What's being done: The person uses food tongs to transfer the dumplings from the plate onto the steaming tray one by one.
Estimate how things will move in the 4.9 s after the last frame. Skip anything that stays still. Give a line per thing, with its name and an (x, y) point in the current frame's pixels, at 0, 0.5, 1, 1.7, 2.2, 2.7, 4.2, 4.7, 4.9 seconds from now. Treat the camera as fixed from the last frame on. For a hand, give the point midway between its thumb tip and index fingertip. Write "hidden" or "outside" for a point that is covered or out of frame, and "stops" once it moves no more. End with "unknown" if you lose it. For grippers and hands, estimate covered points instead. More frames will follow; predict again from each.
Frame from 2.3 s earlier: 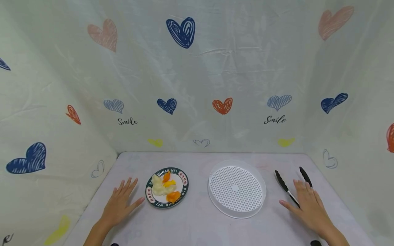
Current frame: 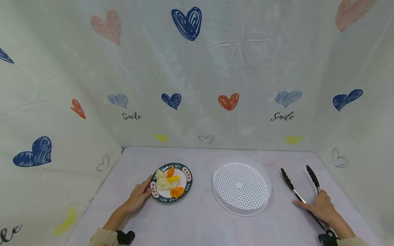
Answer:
black-tipped metal food tongs: hidden (311, 201) (311, 198) (312, 195) (301, 186) (279, 182) (217, 191) (208, 193) (206, 194)

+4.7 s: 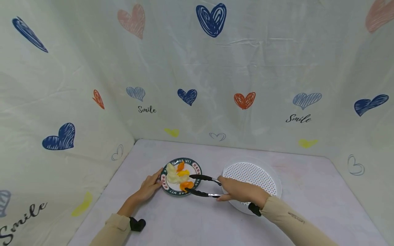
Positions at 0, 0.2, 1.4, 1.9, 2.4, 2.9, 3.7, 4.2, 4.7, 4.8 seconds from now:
black-tipped metal food tongs: (219, 189) (217, 191) (213, 189) (213, 189) (218, 185) (231, 180) (261, 179) stops
orange dumpling: (187, 185) (187, 185) (186, 186) (186, 186) (188, 180) (201, 171) (232, 165) (237, 167) stops
right hand: (215, 193) (213, 194) (210, 197) (210, 196) (213, 191) (228, 188) (259, 185) stops

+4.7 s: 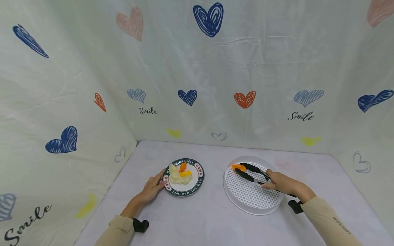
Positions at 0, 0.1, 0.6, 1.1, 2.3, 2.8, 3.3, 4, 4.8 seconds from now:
black-tipped metal food tongs: (264, 179) (265, 179) (268, 180) (261, 182) (231, 184) (222, 186) (217, 185) (213, 184) (211, 184)
right hand: (264, 186) (264, 186) (266, 183) (258, 185) (228, 185) (218, 189) (212, 188) (209, 188) (208, 189)

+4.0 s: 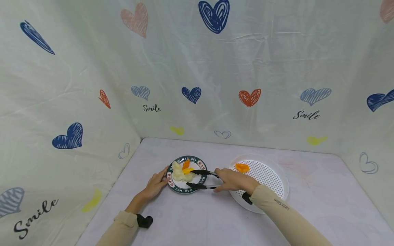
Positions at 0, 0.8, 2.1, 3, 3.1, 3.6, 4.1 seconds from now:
black-tipped metal food tongs: (216, 182) (214, 182) (232, 178) (261, 176) (263, 177) (268, 183) (267, 186)
white dumpling: (189, 177) (189, 178) (203, 169) (232, 162) (234, 162) (237, 169) (237, 174)
right hand: (212, 186) (211, 187) (229, 179) (258, 178) (260, 179) (264, 186) (263, 190)

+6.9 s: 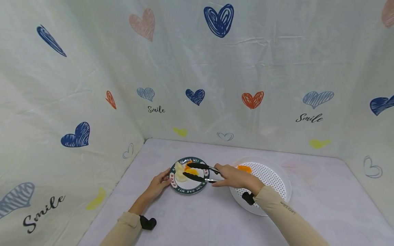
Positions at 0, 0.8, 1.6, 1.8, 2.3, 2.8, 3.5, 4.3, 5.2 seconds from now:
black-tipped metal food tongs: (216, 176) (204, 180) (203, 181) (203, 181) (203, 182) (205, 182) (219, 179) (248, 178) (272, 192)
white dumpling: (180, 176) (180, 176) (180, 176) (180, 176) (181, 176) (181, 175) (190, 171) (216, 168) (238, 182)
right hand: (211, 181) (201, 181) (200, 184) (200, 186) (200, 186) (202, 185) (214, 182) (243, 182) (268, 195)

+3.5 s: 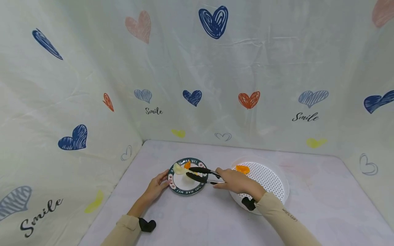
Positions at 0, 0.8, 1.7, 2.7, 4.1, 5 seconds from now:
black-tipped metal food tongs: (217, 179) (246, 178) (270, 191) (269, 197) (237, 177) (216, 177)
white dumpling: (188, 172) (214, 169) (236, 182) (236, 186) (238, 190) (238, 190)
right hand: (213, 183) (241, 182) (266, 194) (266, 200) (235, 179) (214, 182)

